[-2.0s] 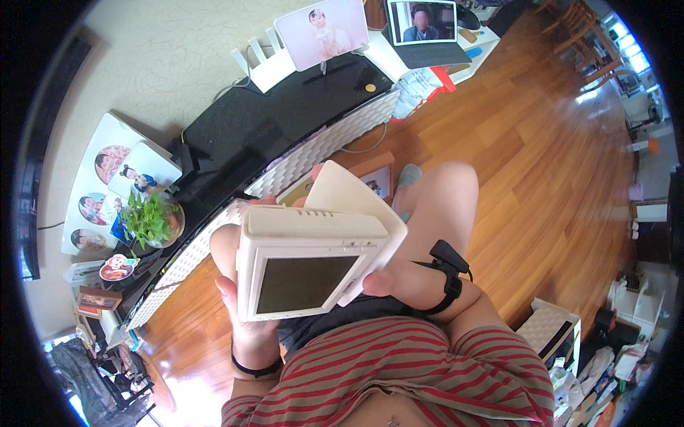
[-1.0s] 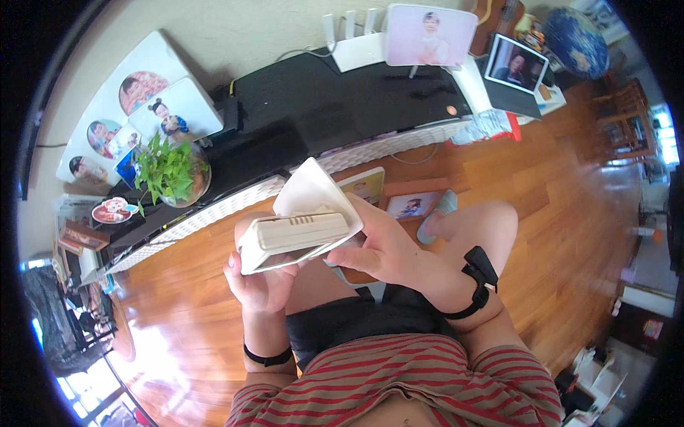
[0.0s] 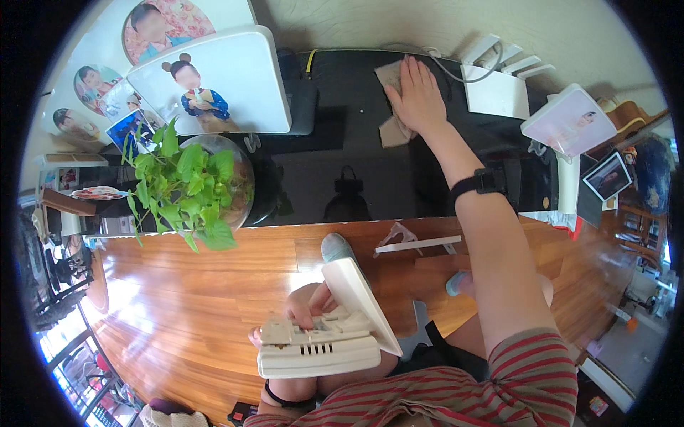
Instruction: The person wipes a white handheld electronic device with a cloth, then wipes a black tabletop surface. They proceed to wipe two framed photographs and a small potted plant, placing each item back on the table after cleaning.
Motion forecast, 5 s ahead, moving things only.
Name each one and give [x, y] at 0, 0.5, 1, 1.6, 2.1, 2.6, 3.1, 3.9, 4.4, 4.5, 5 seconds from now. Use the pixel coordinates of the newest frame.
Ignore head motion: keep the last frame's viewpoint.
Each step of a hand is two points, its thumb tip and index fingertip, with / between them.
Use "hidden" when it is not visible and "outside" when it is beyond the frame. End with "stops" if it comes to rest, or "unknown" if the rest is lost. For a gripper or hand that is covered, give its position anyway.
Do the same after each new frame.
white electronic display device: [329, 336] [345, 298] [412, 154] [441, 78] [438, 69] [430, 64] [445, 70] stops
beige cleaning cloth: [393, 98] [338, 133] [402, 114] [462, 164] [461, 163] [460, 162] [490, 177] [515, 169] [494, 177] [490, 168] [479, 140]
left hand: [274, 326]/[294, 330] [270, 298]/[316, 285] [287, 143]/[330, 120] [410, 45]/[407, 58] [413, 36]/[399, 49] [394, 29]/[390, 37] [378, 28]/[367, 38] [463, 282]/[464, 247] [447, 285]/[457, 250] [448, 288]/[456, 255] [438, 284]/[445, 250]
right hand: [388, 87]/[405, 60] [321, 130]/[326, 93] [392, 107]/[407, 75] [458, 164]/[470, 132] unknown

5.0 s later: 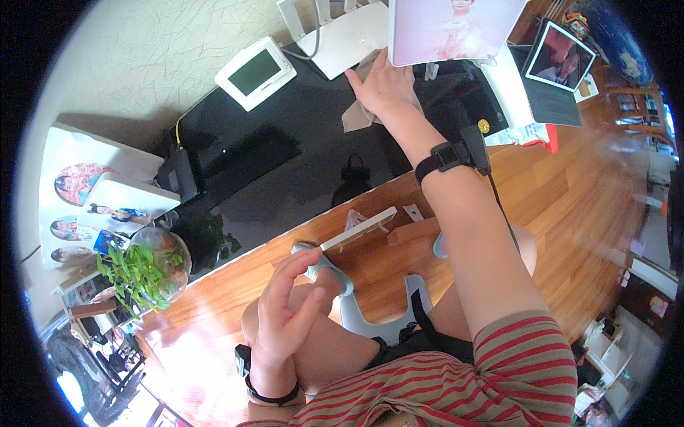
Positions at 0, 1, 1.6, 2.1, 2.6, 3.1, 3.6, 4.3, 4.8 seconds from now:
beige cleaning cloth: [369, 98] [365, 114] [372, 81] [375, 66] [358, 130] [405, 118] [298, 193] [484, 227] [495, 232]
wooden framed photo of girl in blue dress: [415, 233] [415, 233] [415, 233] [415, 233] [415, 233] [415, 233] [415, 233] [415, 233] [443, 244]
left hand: [318, 290]/[313, 254] [310, 58]/[299, 68] [314, 42]/[311, 41] [314, 42]/[311, 41] [319, 57]/[316, 53] [309, 65]/[302, 63] [262, 204]/[255, 171] [331, 244]/[313, 209] [363, 249]/[351, 211]
right hand: [351, 70]/[390, 47] [353, 145]/[351, 108] [349, 82]/[372, 55] [307, 61]/[311, 41] [332, 155]/[315, 131] [418, 142]/[402, 117] [275, 225]/[265, 205] [443, 221]/[437, 199] [465, 235]/[464, 225]

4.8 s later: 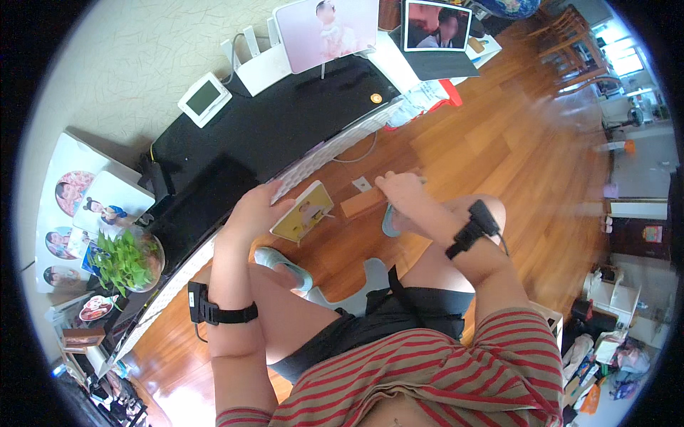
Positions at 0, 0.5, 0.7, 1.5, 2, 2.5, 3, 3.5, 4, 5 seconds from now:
beige cleaning cloth: [417, 181] [435, 220] [464, 187] [273, 189] [360, 104] [407, 90] [321, 221] [310, 247] [321, 125] [361, 185]
wooden framed photo of girl in blue dress: [369, 201] [376, 203] [369, 214] [349, 151] [329, 211] [337, 206] [299, 179] [291, 175] [294, 182] [255, 157]
left hand: [290, 205]/[279, 181] [360, 237]/[348, 197] [348, 232]/[335, 196] [306, 208]/[289, 183] [299, 207]/[285, 183] [256, 160]/[269, 152] [218, 160]/[232, 151] [197, 163]/[216, 154] [198, 170]/[216, 159] [155, 178]/[169, 162]
right hand: [390, 191]/[386, 184] [417, 196]/[404, 169] [479, 135]/[472, 93] [287, 220]/[280, 200] [388, 89]/[383, 106] [396, 112]/[402, 82] [330, 243]/[305, 224] [321, 283]/[296, 262] [329, 154]/[306, 114] [372, 211]/[358, 197]

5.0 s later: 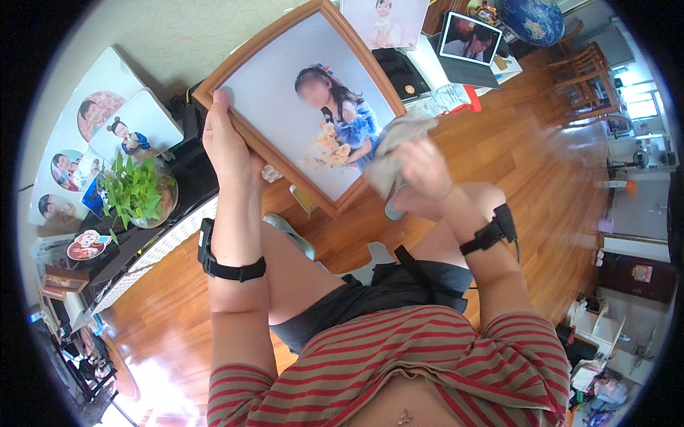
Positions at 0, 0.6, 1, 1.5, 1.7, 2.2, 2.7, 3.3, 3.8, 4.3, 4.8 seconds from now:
beige cleaning cloth: [398, 149] [397, 143] [399, 79] [409, 128] [407, 148] [416, 128] [426, 116] [419, 95] [413, 80] [398, 76] [431, 92]
wooden framed photo of girl in blue dress: [308, 107] [308, 103] [359, 148] [323, 120] [336, 114] [351, 66] [401, 76] [447, 108] [399, 54] [382, 47] [378, 51]
left hand: [217, 94]/[229, 89] [209, 98]/[225, 93] [287, 104]/[298, 103] [229, 94]/[246, 90] [257, 97]/[264, 89] [280, 81]/[269, 63] [341, 63]/[327, 46] [404, 143]/[411, 114] [354, 49]/[345, 30] [341, 34]/[333, 23] [303, 169]/[291, 163]
right hand: [403, 175]/[394, 159] [391, 154]/[398, 129] [405, 71]/[404, 59] [415, 116]/[397, 118] [409, 135]/[397, 136] [414, 111]/[413, 86] [408, 90]/[408, 79] [449, 108]/[442, 94] [417, 60]/[420, 46] [400, 60]/[414, 40] [440, 73]/[440, 57]

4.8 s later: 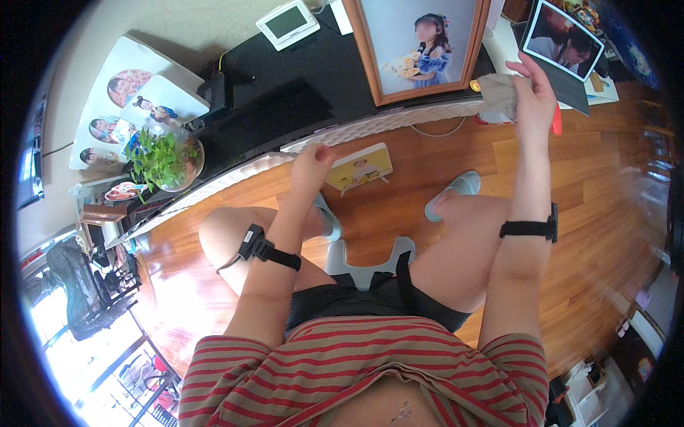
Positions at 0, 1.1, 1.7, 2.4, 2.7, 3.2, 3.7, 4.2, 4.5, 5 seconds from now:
beige cleaning cloth: [498, 98] [457, 165] [305, 169] [367, 204] [353, 123] [391, 181] [361, 127] [345, 203] [375, 208] [401, 142]
yellow photo plaque of child on bicycle: [357, 169] [368, 151] [389, 165] [394, 136] [397, 166] [380, 131] [381, 151] [358, 106] [361, 94] [377, 126]
left hand: [333, 153]/[322, 144] [264, 158]/[277, 149] [309, 181]/[306, 167] [250, 140]/[295, 136] [269, 145]/[308, 150] [245, 142]/[287, 130] [245, 142]/[289, 138] [220, 146]/[259, 113] [215, 151]/[251, 120] [237, 144]/[287, 125]
right hand: [514, 75]/[518, 54] [499, 180]/[516, 130] [330, 171]/[317, 153] [353, 241]/[332, 214] [346, 156]/[344, 109] [384, 204]/[383, 166] [373, 155]/[361, 107] [326, 240]/[316, 210] [363, 245]/[345, 221] [414, 143]/[451, 99]

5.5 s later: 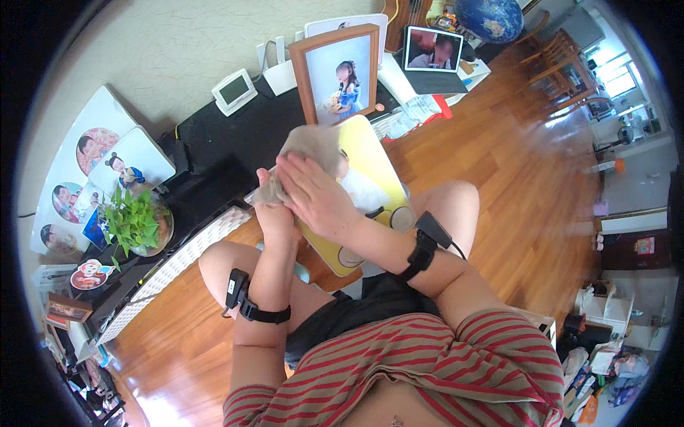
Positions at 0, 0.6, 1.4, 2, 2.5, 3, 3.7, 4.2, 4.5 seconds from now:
beige cleaning cloth: [305, 160] [370, 266] [334, 224] [275, 110] [262, 92] [262, 147] [248, 62] [271, 55] [274, 51]
yellow photo plaque of child on bicycle: [347, 192] [215, 186] [187, 238] [202, 250] [208, 226] [213, 206] [194, 97] [229, 94] [235, 90]
clear plastic easel stand: [304, 236] [304, 236] [299, 217] [236, 115] [245, 110] [233, 121] stops
left hand: [256, 174]/[281, 165] [148, 250]/[156, 230] [128, 299]/[119, 286] [140, 332]/[147, 293] [147, 298]/[170, 269] [154, 271]/[166, 244] [140, 144]/[139, 140] [231, 148]/[214, 148] [235, 141]/[225, 142]
right hand: [287, 203]/[282, 169] [349, 247]/[343, 244] [324, 214]/[325, 215] [253, 81]/[257, 81] [244, 72]/[245, 71] [208, 163]/[199, 143] [214, 63]/[232, 47] [235, 59]/[240, 51] [240, 52]/[242, 46]

